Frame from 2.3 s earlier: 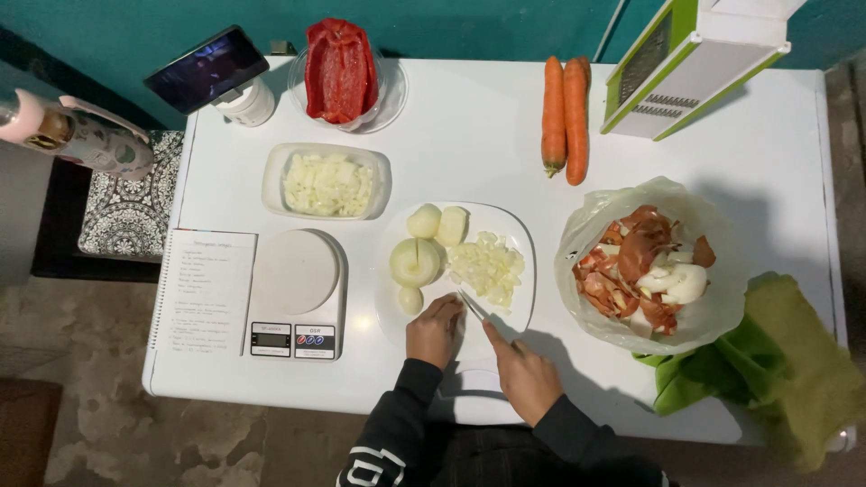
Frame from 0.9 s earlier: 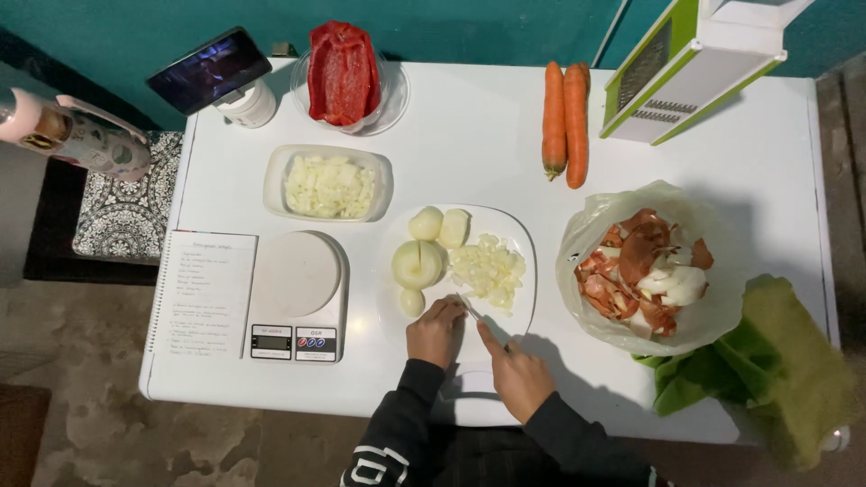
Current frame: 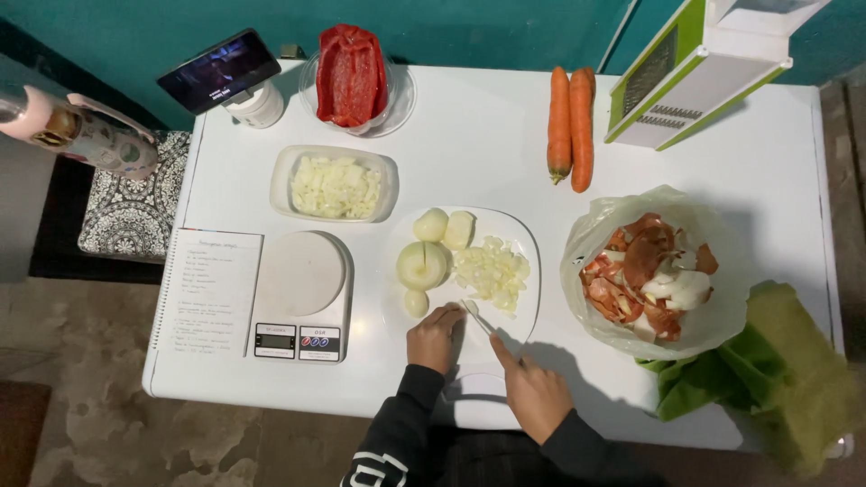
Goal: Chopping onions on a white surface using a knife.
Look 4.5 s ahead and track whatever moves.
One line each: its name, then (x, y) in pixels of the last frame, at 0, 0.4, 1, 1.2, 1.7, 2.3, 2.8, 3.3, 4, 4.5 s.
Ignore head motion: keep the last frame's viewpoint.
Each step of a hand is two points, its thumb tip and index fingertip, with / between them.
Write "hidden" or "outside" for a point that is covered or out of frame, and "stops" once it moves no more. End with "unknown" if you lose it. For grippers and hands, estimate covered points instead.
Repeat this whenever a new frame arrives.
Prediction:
small knife with blue handle: (483, 325) (479, 316) (492, 334) (477, 321) (480, 326) (478, 320) (469, 315) (483, 331) (501, 323) (500, 328)
left hand: (450, 321)/(460, 310) (450, 323)/(460, 309) (455, 318)/(459, 311) (455, 318)/(459, 312) (456, 319)/(460, 312) (452, 320)/(458, 310) (457, 318)/(459, 314) (459, 311)/(455, 306) (453, 315)/(464, 294) (464, 316)/(476, 296)
right hand: (516, 371)/(494, 328) (508, 369)/(491, 325) (520, 381)/(501, 335) (508, 370)/(489, 328) (509, 374)/(489, 328) (509, 368)/(489, 326) (498, 365)/(480, 321) (513, 380)/(494, 334) (517, 374)/(512, 334) (512, 374)/(512, 336)

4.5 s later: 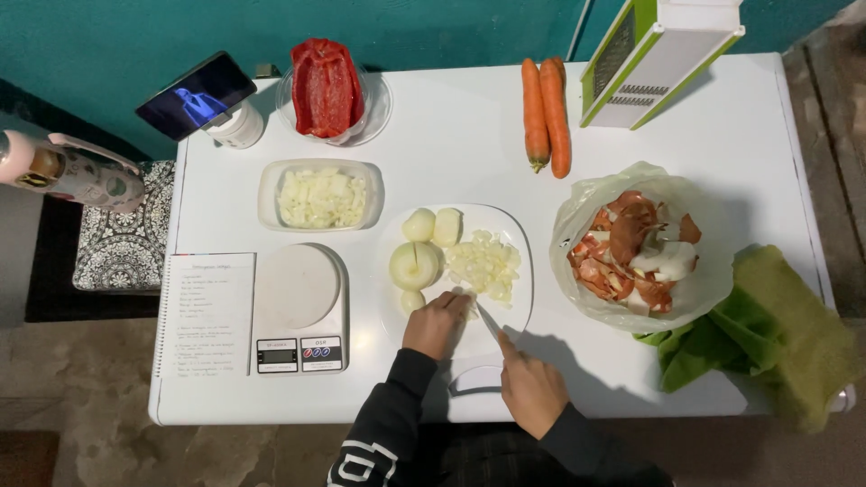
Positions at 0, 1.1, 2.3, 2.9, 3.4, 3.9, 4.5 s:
small knife with blue handle: (491, 325) (488, 321) (474, 322) (476, 313) (478, 313) (472, 308) (488, 321)
left hand: (456, 316)/(467, 296) (467, 314)/(460, 298) (460, 310)/(449, 295) (462, 304)/(454, 300) (462, 304)/(453, 301) (458, 304)/(452, 301) (462, 303)/(449, 295)
right hand: (506, 369)/(504, 332) (503, 360)/(499, 329) (496, 360)/(489, 329) (495, 358)/(484, 317) (507, 356)/(490, 319) (499, 349)/(482, 312) (520, 365)/(501, 322)

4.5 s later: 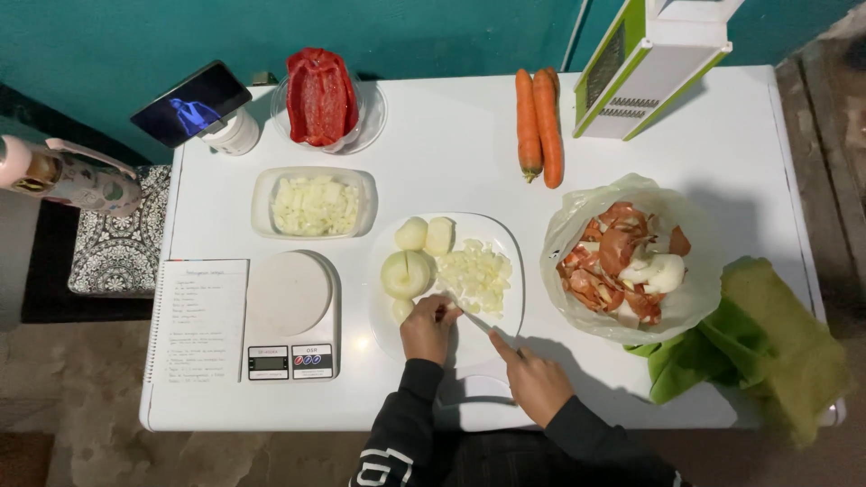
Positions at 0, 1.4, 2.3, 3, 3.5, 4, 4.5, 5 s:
small knife with blue handle: (484, 327) (469, 311) (463, 312) (463, 313) (486, 321) (488, 306) (466, 325) (459, 327)
small peeled onion wedge: (401, 310) (401, 310) (401, 310) (401, 310) (401, 310) (401, 310) (426, 314) (443, 320)
left hand: (458, 310)/(445, 302) (456, 308)/(442, 296) (457, 311)/(443, 305) (457, 315)/(447, 312) (457, 308)/(443, 307) (436, 330)/(437, 313) (425, 329)/(415, 309) (450, 330)/(432, 315)
right hand: (516, 371)/(497, 328) (492, 349)/(480, 314) (489, 349)/(475, 317) (497, 354)/(474, 318) (526, 360)/(500, 323) (519, 344)/(501, 312) (500, 362)/(481, 326) (489, 367)/(472, 333)

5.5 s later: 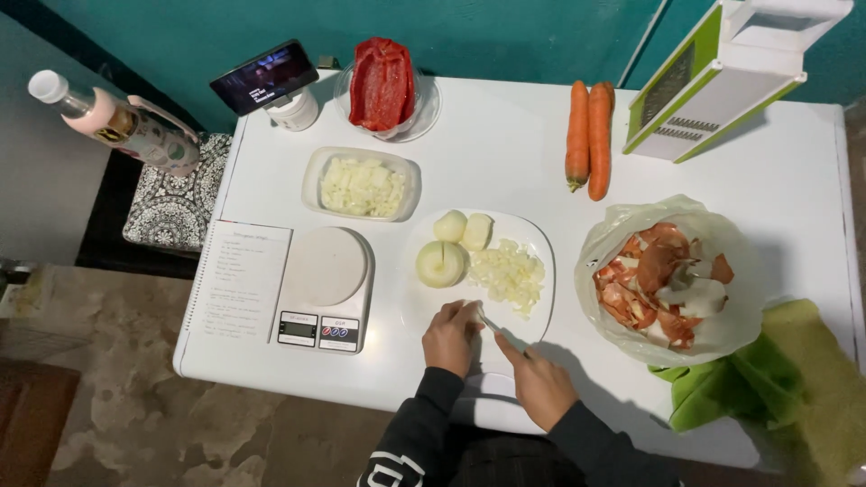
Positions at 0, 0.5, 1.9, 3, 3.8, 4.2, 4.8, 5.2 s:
small knife with blue handle: (492, 327) (484, 323) (473, 318) (498, 341) (495, 320) (496, 323) (490, 325) (486, 315)
left hand: (476, 321)/(473, 299) (477, 322)/(462, 305) (469, 324)/(462, 314) (462, 323)/(460, 304) (480, 321)/(471, 302) (477, 317)/(466, 303) (477, 316)/(464, 309) (476, 315)/(464, 311)
right hand: (525, 371)/(501, 331) (510, 368)/(494, 327) (506, 362)/(484, 320) (533, 389)/(511, 349) (512, 371)/(506, 330) (517, 373)/(505, 329) (518, 374)/(504, 329) (509, 364)/(497, 320)

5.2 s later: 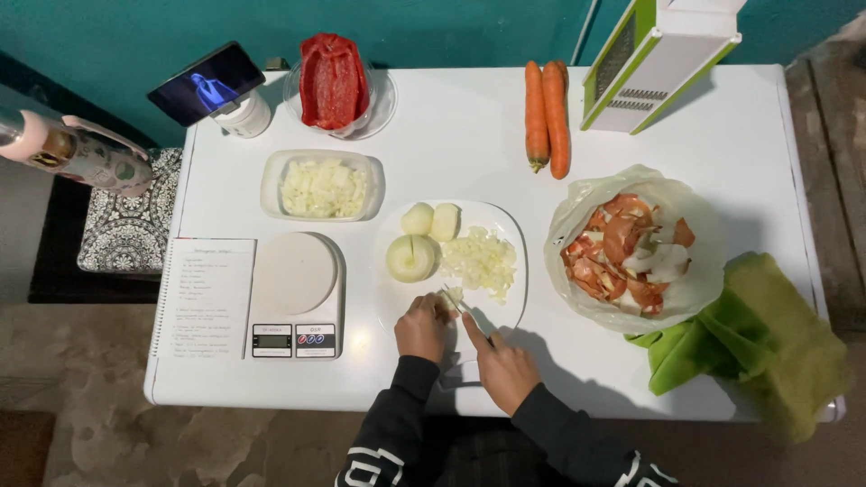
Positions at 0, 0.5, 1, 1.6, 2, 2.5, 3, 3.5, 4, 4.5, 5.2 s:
small knife with blue handle: (459, 307) (451, 306) (455, 313) (461, 317) (453, 315) (450, 312) (464, 317) (456, 332) (488, 304) (445, 333) (478, 335)
left hand: (449, 308)/(437, 306) (445, 310)/(436, 306) (451, 309)/(432, 307) (447, 312)/(434, 310) (443, 310)/(432, 309) (440, 311)/(433, 309) (427, 317)/(430, 307) (422, 320)/(419, 308) (438, 323)/(442, 299) (418, 315)/(420, 297) (410, 323)/(410, 310)
right hand: (485, 353)/(470, 311) (486, 350)/(463, 308) (489, 358)/(468, 318) (497, 360)/(473, 321) (487, 357)/(463, 319) (486, 352)/(461, 315) (507, 363)/(480, 325) (489, 368)/(471, 334) (518, 342)/(502, 312) (490, 360)/(464, 330) (517, 356)/(495, 333)

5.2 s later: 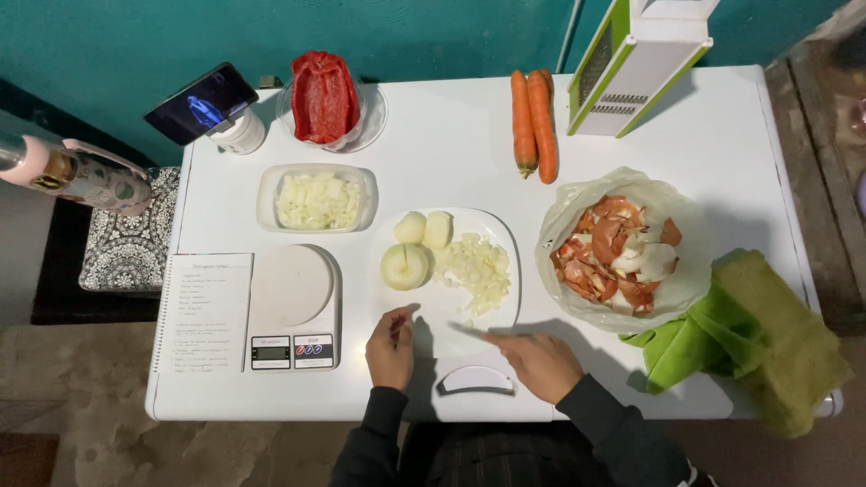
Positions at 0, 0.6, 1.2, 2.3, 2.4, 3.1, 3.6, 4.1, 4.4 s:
small knife with blue handle: (471, 331) (476, 316) (450, 304) (449, 307) (450, 308) (468, 320) (473, 326) (478, 326) (480, 328)
large peeled onion: (406, 266) (406, 266) (432, 291) (430, 294) (436, 295) (429, 294) (432, 282) (417, 302) (417, 302)
left hand: (405, 324)/(405, 311) (406, 306)/(395, 276) (442, 313)/(407, 277) (439, 319)/(437, 275) (440, 320)/(439, 277) (441, 317)/(431, 272) (454, 294)/(424, 258) (406, 260)/(372, 235) (392, 273)/(363, 244)
right hand: (509, 350)/(487, 329) (514, 340)/(491, 315) (466, 329)/(475, 323) (477, 340)/(482, 320) (471, 335)/(478, 324) (485, 340)/(494, 332) (492, 350)/(502, 336) (500, 352)/(510, 338) (498, 352)/(509, 342)

